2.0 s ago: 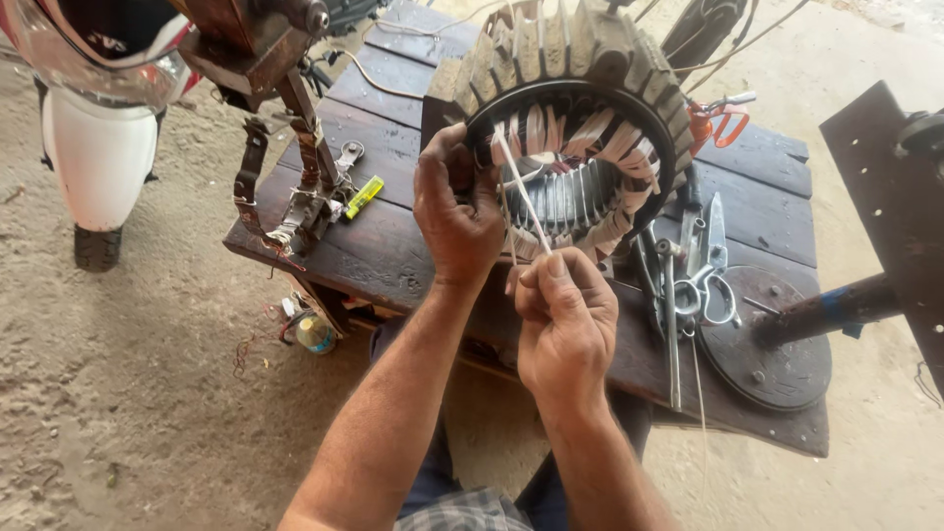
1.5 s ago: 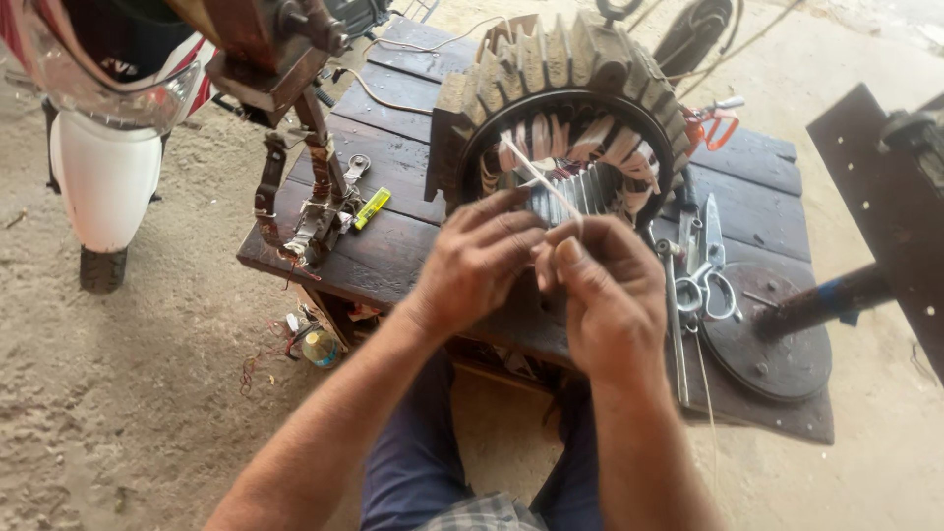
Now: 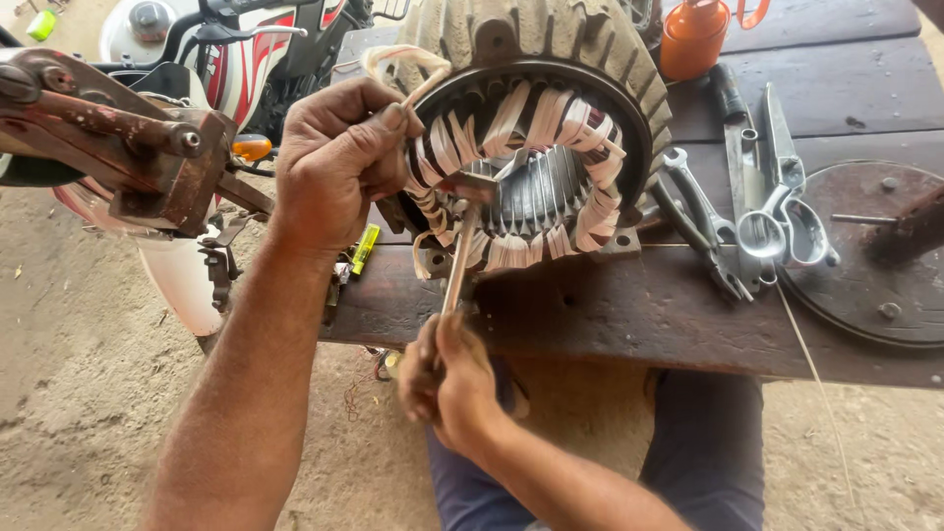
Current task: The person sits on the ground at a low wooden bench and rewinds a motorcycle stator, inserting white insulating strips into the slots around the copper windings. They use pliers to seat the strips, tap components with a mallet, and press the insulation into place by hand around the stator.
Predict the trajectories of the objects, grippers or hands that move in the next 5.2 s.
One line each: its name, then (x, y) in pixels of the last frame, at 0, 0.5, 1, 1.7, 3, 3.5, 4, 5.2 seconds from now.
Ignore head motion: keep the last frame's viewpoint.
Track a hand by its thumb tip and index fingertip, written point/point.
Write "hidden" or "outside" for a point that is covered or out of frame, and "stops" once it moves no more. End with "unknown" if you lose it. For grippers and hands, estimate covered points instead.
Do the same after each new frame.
white insulating tape strip: (406, 62) (408, 62) (373, 75) (372, 145) (377, 172) (429, 192) (442, 188) (487, 170)
metal mallet with red tip: (463, 246) (534, 259) (750, 293) (706, 272) (706, 272) (706, 272) (706, 272) (732, 218)
left hand: (388, 109)/(405, 129) (391, 111)/(405, 132) (370, 134)/(387, 145) (407, 225)/(420, 225) (412, 226)/(428, 226) (411, 211)/(384, 154) (427, 205)/(348, 121) (503, 227)/(508, 223)
right hand: (479, 315)/(444, 352) (485, 309)/(458, 345) (695, 355)/(681, 364) (489, 203)/(490, 178) (474, 189)/(475, 199) (494, 245)/(509, 232) (527, 244)/(516, 254) (658, 204)/(655, 174)

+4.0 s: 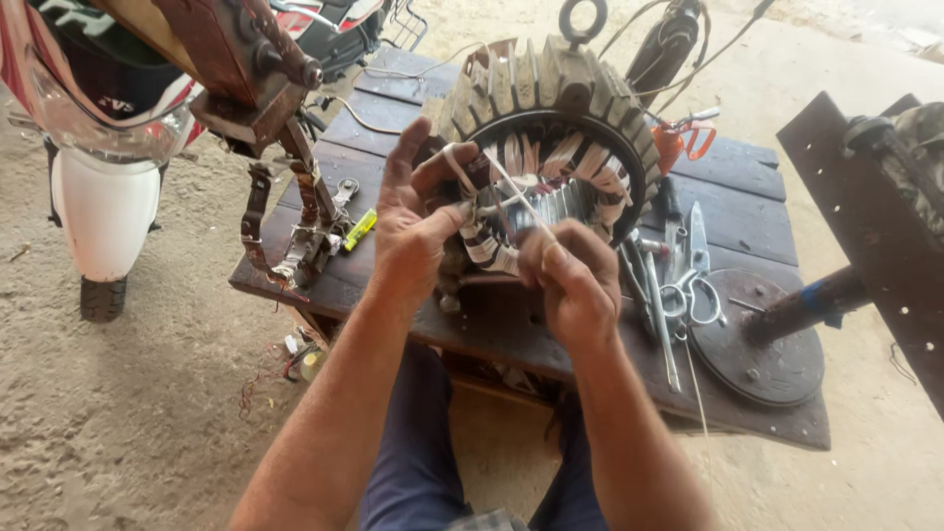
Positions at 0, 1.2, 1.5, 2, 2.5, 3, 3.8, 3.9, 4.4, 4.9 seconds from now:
white insulating tape strip: (516, 192) (546, 191) (538, 170) stops
metal mallet with red tip: (658, 310) (657, 296) (657, 294) (675, 148) (456, 172) (478, 151) (487, 225) (480, 232) (502, 225) (532, 238)
left hand: (464, 208)/(422, 123) (515, 243)/(520, 241) (529, 241)/(537, 230) (537, 236)/(552, 221) (543, 233)/(558, 214) (541, 227)/(559, 215) (549, 228)/(557, 220) (541, 225)/(551, 214) (536, 238)/(546, 221) (529, 244)/(550, 233)
right hand: (552, 254)/(537, 261) (631, 258)/(631, 238) (657, 334)/(676, 321) (717, 245)/(722, 211) (587, 160)/(558, 130) (595, 145)/(579, 116) (597, 233)/(565, 210) (597, 238)/(566, 212) (607, 240)/(586, 214) (632, 236)/(620, 215)

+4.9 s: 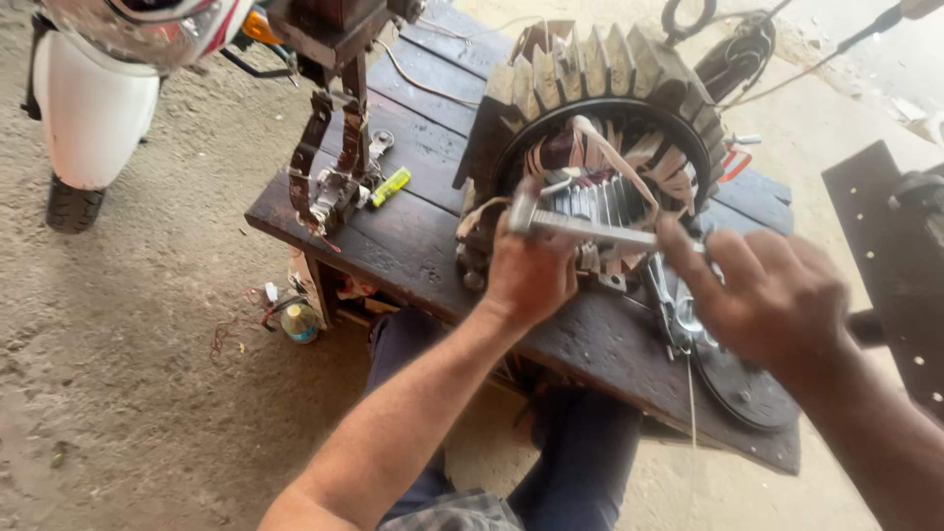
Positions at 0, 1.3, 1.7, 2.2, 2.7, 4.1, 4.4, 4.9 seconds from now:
white insulating tape strip: (617, 162) (617, 162) (617, 162) (584, 99) (609, 80) (477, 155) (481, 160) (492, 159)
metal mallet with red tip: (587, 232) (590, 229) (651, 240) (605, 274) (586, 259) (747, 349) stops
left hand: (567, 236)/(589, 229) (564, 246)/(575, 240) (568, 239)/(578, 234) (568, 72)/(573, 99) (568, 73)/(567, 99) (465, 205)/(481, 209) (475, 220)/(491, 223) (495, 224)/(513, 230)
right hand: (680, 248)/(673, 225) (650, 250)/(640, 219) (666, 274)/(669, 257) (523, 310)/(489, 324) (499, 290)/(467, 308) (621, 255)/(635, 246) (545, 165)/(551, 156) (574, 177)/(565, 187)

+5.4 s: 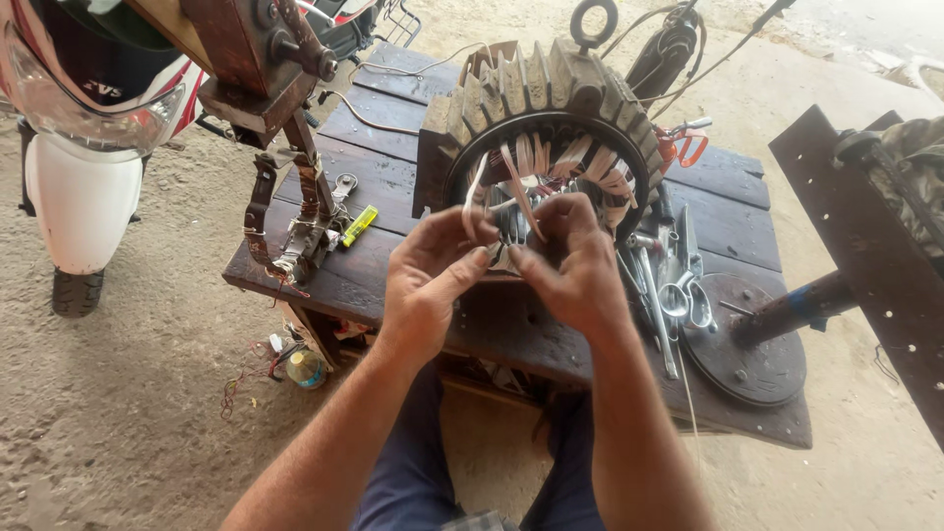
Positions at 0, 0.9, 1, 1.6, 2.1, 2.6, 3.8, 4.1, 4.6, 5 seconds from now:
white insulating tape strip: (475, 192) (551, 200) (566, 196) (551, 220) (583, 208) (531, 194) stops
metal mallet with red tip: (656, 310) (656, 310) (656, 310) (656, 310) (656, 291) (656, 283) (459, 240) (475, 226) (531, 237) (544, 315)
left hand: (481, 253)/(481, 217) (492, 187)/(446, 114) (489, 188)/(445, 125) (481, 186)/(471, 180) (520, 257)/(540, 250) (538, 238)/(557, 225) (550, 243)/(562, 224) (547, 249)/(558, 229) (540, 245)/(553, 240) (534, 251)/(550, 234)
right hand: (517, 248)/(537, 224) (603, 268)/(588, 298) (627, 265)/(602, 297) (587, 309)/(578, 342) (639, 272)/(629, 267) (665, 309)/(679, 288) (614, 272)/(583, 234) (598, 263)/(587, 219) (616, 266)/(624, 247) (624, 268)/(649, 266)

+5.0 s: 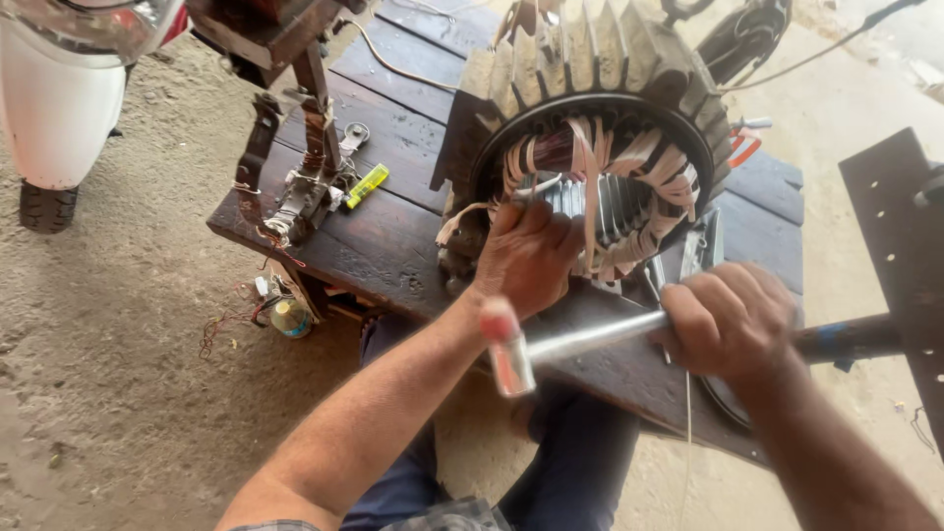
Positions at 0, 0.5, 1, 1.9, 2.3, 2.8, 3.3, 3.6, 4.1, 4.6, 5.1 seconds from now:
metal mallet with red tip: (583, 341) (568, 331) (593, 316) (603, 203) (608, 205) (614, 196) (684, 152) (636, 200) (657, 178) (601, 247) (581, 201)
right hand: (662, 281)/(686, 281) (659, 285)/(682, 278) (676, 271)/(708, 270) (660, 258)/(692, 272) (668, 252)/(692, 253) (670, 235)/(702, 228) (736, 215)/(751, 210) (686, 295)/(677, 284) (714, 268)/(718, 243) (668, 280)/(694, 274) (643, 274)/(658, 279)

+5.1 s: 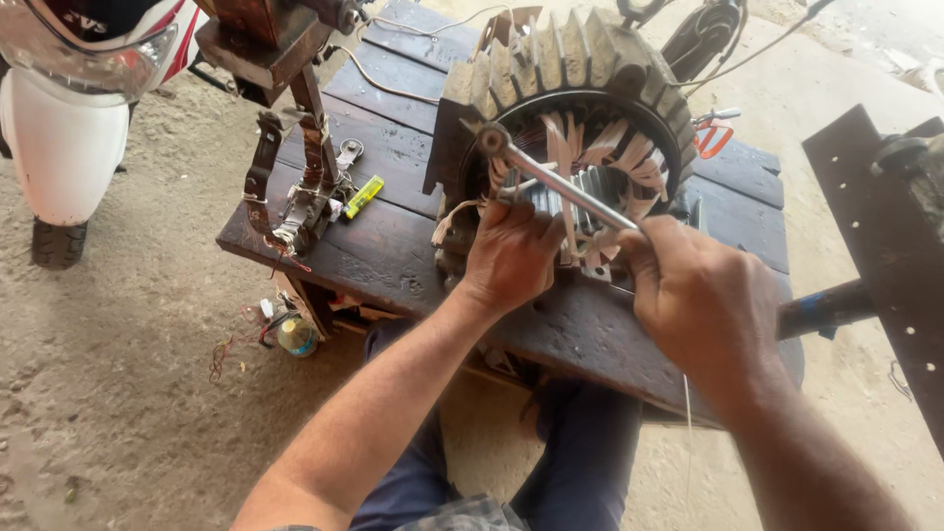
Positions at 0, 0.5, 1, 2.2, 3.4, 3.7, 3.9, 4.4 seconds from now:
white insulating tape strip: (565, 199) (565, 199) (565, 199) (485, 217) (506, 188) (512, 176) (506, 174) (493, 147)
metal mallet with red tip: (561, 186) (593, 176) (736, 294) (702, 292) stops
left hand: (546, 237)/(563, 222) (543, 235)/(559, 224) (575, 257)/(577, 255) (478, 312)/(481, 308) (508, 147)/(507, 148) (494, 200)/(497, 194) (487, 200)/(486, 193) (485, 187)/(471, 170)
right hand: (624, 250)/(640, 255) (673, 234)/(686, 232) (738, 335)/(741, 335) (515, 238)/(494, 251) (544, 208)/(565, 192) (510, 231)/(532, 197) (544, 198)/(556, 193) (561, 185)/(565, 185)

